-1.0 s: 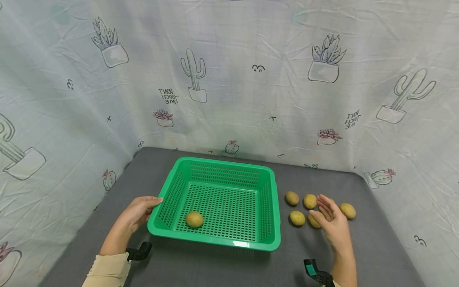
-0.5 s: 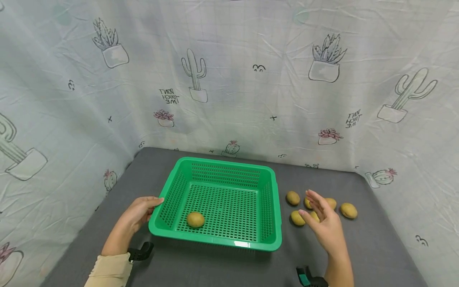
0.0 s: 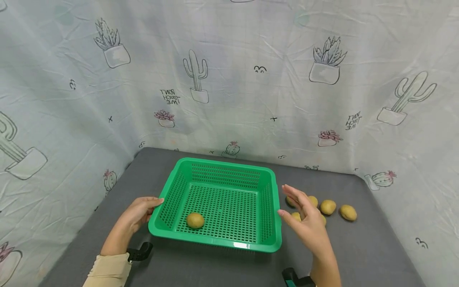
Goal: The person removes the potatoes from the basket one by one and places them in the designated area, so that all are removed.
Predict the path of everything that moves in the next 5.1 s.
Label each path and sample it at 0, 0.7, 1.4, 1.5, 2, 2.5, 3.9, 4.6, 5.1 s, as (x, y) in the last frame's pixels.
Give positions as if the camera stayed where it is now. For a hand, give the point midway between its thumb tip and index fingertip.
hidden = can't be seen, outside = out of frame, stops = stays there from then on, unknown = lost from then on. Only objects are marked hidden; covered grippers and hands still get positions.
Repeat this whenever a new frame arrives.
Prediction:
right hand: (281, 200) (242, 180) (209, 177) (205, 178) (192, 188) (191, 207) (189, 224) (189, 223) (193, 217)

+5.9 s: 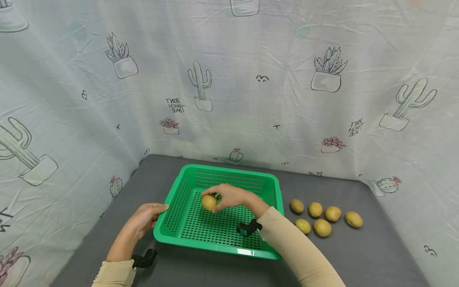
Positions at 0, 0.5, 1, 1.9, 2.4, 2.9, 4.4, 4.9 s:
yellow potato: (209, 203) (222, 191) (245, 185) (288, 192) (306, 206) (323, 220) (344, 234) (343, 233)
right hand: (204, 206) (217, 194) (240, 186) (285, 191) (303, 205) (320, 218) (343, 231) (342, 231)

